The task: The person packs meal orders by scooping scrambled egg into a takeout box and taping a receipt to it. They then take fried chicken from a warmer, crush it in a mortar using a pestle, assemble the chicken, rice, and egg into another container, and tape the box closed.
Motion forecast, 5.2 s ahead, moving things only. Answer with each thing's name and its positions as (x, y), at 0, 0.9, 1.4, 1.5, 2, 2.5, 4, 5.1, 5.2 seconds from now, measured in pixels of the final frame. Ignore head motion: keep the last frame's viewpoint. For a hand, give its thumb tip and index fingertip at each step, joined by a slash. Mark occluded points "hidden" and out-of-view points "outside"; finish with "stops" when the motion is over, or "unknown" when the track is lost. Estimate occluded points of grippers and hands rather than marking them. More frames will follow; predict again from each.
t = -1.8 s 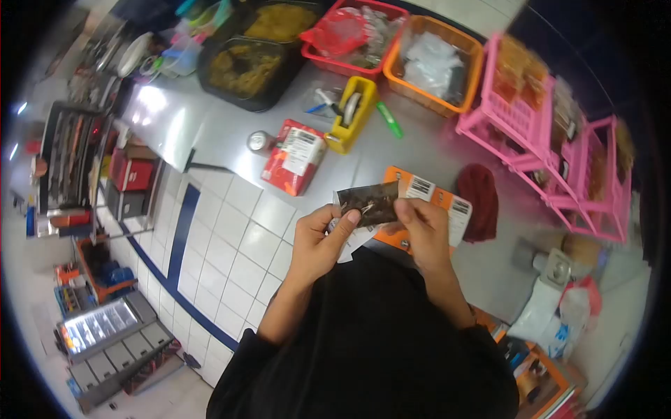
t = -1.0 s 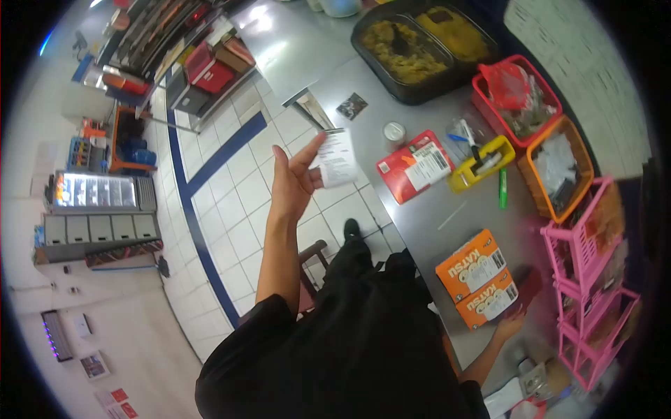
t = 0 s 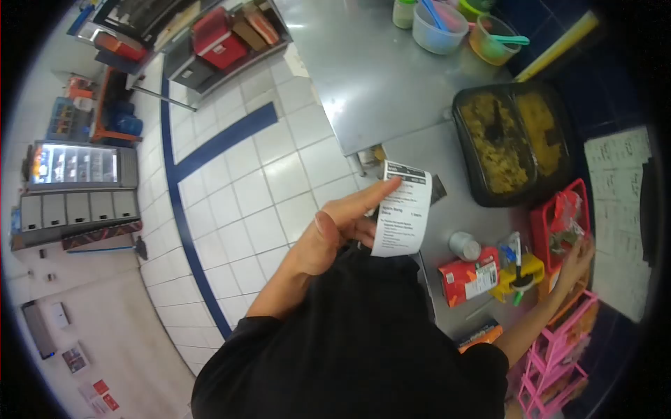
white paper receipt: (402, 209) (269, 60) (151, 50) (149, 48) (125, 58) (88, 66) (116, 43) (137, 109) (146, 108)
left hand: (305, 217)/(391, 181) (202, 66)/(271, 59) (122, 67)/(154, 50) (121, 64)/(149, 49) (117, 61)/(126, 57) (83, 65)/(81, 65) (114, 35)/(117, 34) (131, 117)/(135, 118) (142, 116)/(146, 117)
right hand: (581, 240)/(586, 235) (285, 70)/(298, 61) (158, 49)/(165, 42) (157, 47)/(163, 40) (136, 30)/(137, 34) (123, 17)/(128, 17) (119, 27)/(121, 24) (174, 64)/(175, 66) (177, 62)/(181, 62)

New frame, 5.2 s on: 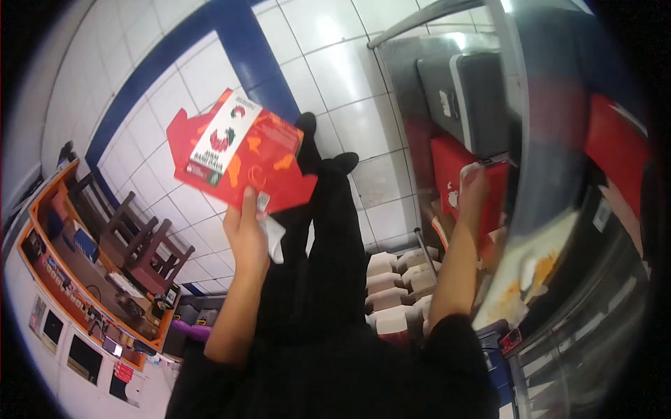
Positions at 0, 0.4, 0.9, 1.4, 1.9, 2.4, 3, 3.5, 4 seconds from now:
white paper receipt: (273, 235) (264, 218) (262, 198) (263, 197) (276, 181) (287, 182) (295, 193) (275, 225) hidden
red takeout box with white interior: (240, 152) (249, 159) (258, 147) (263, 142) (258, 148) (267, 143) (274, 132) (281, 138) (388, 348)
gray cooler lid: (480, 100) (508, 101) (514, 115) hidden hidden hidden hidden hidden hidden
wrapped white rice ball: hidden hidden hidden hidden (501, 89) (498, 80) (490, 116) (478, 156) (385, 309)
left hand: (246, 189)/(253, 179) (250, 182)/(259, 181) (254, 162)/(262, 163) (260, 159)/(268, 162) (262, 156)/(267, 157) (274, 157)/(280, 157) (280, 154)/(287, 152) (280, 179)/(286, 176) (371, 402)/(364, 388)
right hand: (484, 165)/(478, 163) (504, 121)/(512, 135) (510, 143)/(501, 155) (532, 138)/(528, 130) (477, 63)/(485, 61) (508, 85)/(505, 79) (473, 52)/(498, 40) (479, 150)/(484, 154) (396, 309)/(397, 297)

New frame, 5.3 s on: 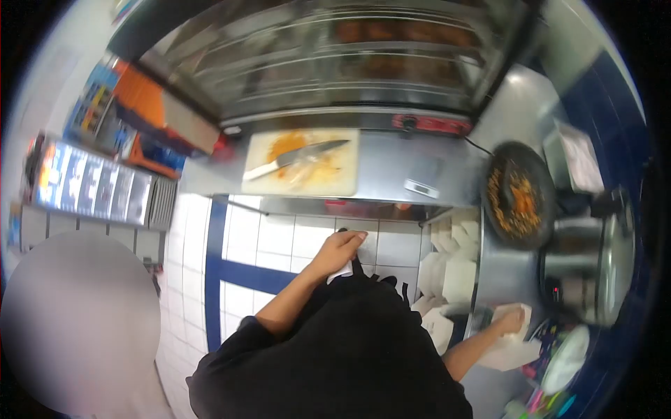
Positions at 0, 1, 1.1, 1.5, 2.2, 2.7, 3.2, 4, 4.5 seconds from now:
white paper receipt: (342, 271) hidden hidden hidden (393, 165) (355, 183) (379, 162) (384, 137) (432, 125)
sliding glass warmer door: (404, 58) (404, 58) (404, 58) (404, 58) (404, 58) (363, 32) (301, 39) stops
fried chicken piece: hidden hidden hidden hidden hidden hidden (438, 76) (458, 99) (551, 178)
left hand: (363, 236)/(365, 240) (265, 156)/(263, 146) (275, 150)/(272, 143) (332, 152)/(331, 148) (405, 173)/(409, 164) (378, 162)/(377, 160) (391, 131)/(393, 138) (404, 101)/(408, 116) (430, 94)/(435, 105)
right hand: (519, 308)/(519, 310) (308, 138)/(311, 136) (305, 140)/(308, 135) (344, 135)/(335, 132) (457, 101)/(463, 96) (423, 75)/(428, 58) (402, 106)/(404, 96) (451, 110)/(471, 95) (551, 183)/(559, 179)

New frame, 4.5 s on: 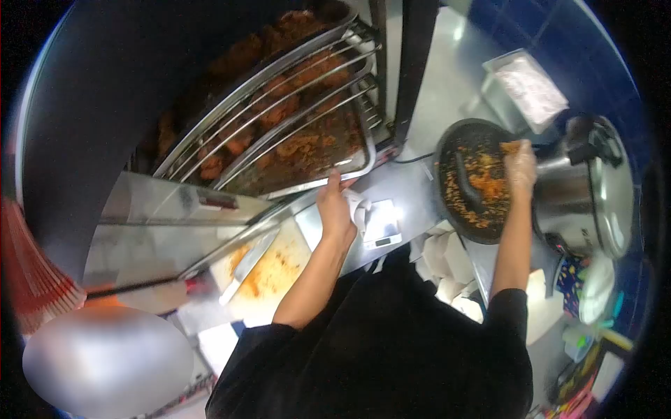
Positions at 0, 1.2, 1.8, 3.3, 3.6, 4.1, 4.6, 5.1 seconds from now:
white paper receipt: (355, 205) (319, 284) (317, 281) (396, 245) (389, 251) (383, 249) (384, 260) (392, 259)
metal chicken tray: (304, 149) (321, 196) (310, 195) (306, 143) stops
fried chicken piece: (511, 149) (300, 228) (300, 228) hidden hidden hidden hidden hidden
fried chicken piece: hidden (360, 189) (362, 192) (521, 163) stops
dark stone pestle: (465, 180) (465, 180) (465, 180) (544, 154) (611, 146) (553, 149) (506, 157) (515, 148)
left hand: (334, 170)/(347, 175) (300, 246)/(311, 245) (290, 237)/(302, 243) (385, 207)/(391, 212) (378, 212)/(384, 216) (372, 210)/(377, 215) (372, 222)/(377, 227) (382, 223)/(387, 227)
right hand: (513, 155)/(520, 144) (298, 217)/(314, 198) (374, 184)/(360, 168) (576, 133)/(568, 142) (635, 148)/(637, 142) (576, 136)/(571, 141) (513, 133)/(514, 139) (520, 126)/(518, 129)

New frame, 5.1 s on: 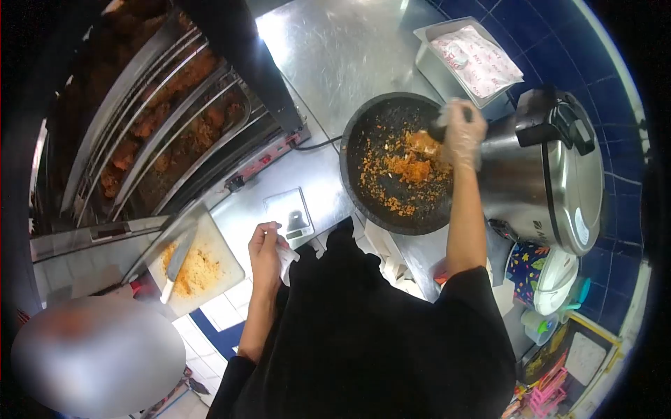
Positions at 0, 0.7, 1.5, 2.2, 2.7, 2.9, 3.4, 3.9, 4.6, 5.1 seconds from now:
white paper receipt: (286, 261) (289, 260) (289, 266) (298, 272) (293, 274) (289, 274) (303, 278) (261, 278) hidden hidden
white-handled kitchen knife: (178, 259) (178, 259) (178, 259) (178, 259) (178, 259) (178, 259) (178, 259) (178, 259) (187, 254) (195, 272)
fried chicken piece: (423, 144) (423, 144) (423, 144) (430, 148) (450, 148) (480, 197) (449, 293) stops
dark stone pestle: (442, 126) (455, 145) (452, 169) (392, 166) stops
left hand: (272, 224)/(280, 227) (275, 219)/(283, 223) (275, 228)/(283, 230) (283, 234)/(290, 239) (288, 233)/(295, 237) (290, 232)/(297, 237) (316, 241)/(318, 248) (260, 266)/(260, 262) (172, 294)/(163, 286) (175, 313)/(168, 304)
right hand: (449, 99)/(447, 103) (465, 118)/(463, 124) (456, 136)/(453, 142) (446, 174)/(416, 136) (452, 169)/(448, 135) (477, 229)/(481, 191) (460, 320)/(459, 293) (296, 287)/(273, 266) (223, 273)/(221, 266) (242, 239)/(247, 222)

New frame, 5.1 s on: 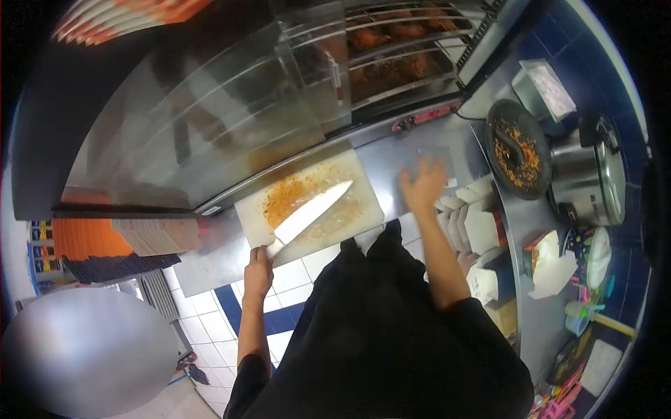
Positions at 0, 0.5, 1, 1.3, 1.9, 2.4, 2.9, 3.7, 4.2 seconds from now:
dark sauce sachet: hidden hidden hidden hidden (535, 389) (535, 389) (535, 389) (546, 378) (552, 364)
white paper receipt: hidden hidden hidden hidden (518, 271) (528, 308) (521, 359) (542, 369) (542, 375)
red takeout box with white interior: (548, 263) (548, 263) (548, 263) (548, 263) (551, 269) (544, 329) (543, 366) (554, 371) (554, 373)
wrapped white rice ball: (548, 249) (548, 249) (548, 249) (548, 249) (549, 256) (536, 324) (535, 363) (548, 368) (547, 370)
sliding glass warmer door: (267, 89) (274, 86) (384, 35) (430, 30) hidden hidden hidden hidden hidden
fried chicken piece: (535, 259) (535, 259) (535, 259) (535, 259) (533, 271) (532, 335) (533, 367) (547, 372) (545, 374)
left hand: (272, 259)/(265, 246) (318, 228)/(295, 212) (338, 253)/(329, 235) (401, 274)/(404, 249) (538, 260)/(537, 249) (546, 308)/(537, 301) (542, 348)/(534, 344) (556, 359)/(550, 357) (556, 362)/(550, 359)
right hand: (409, 172)/(423, 156) (338, 107)/(350, 103) (462, 69)/(465, 56) (492, 97)/(496, 88) (532, 276)/(522, 273) (541, 346)/(535, 345) (544, 370)/(540, 369) (547, 389)/(550, 387) (549, 384)/(548, 380)

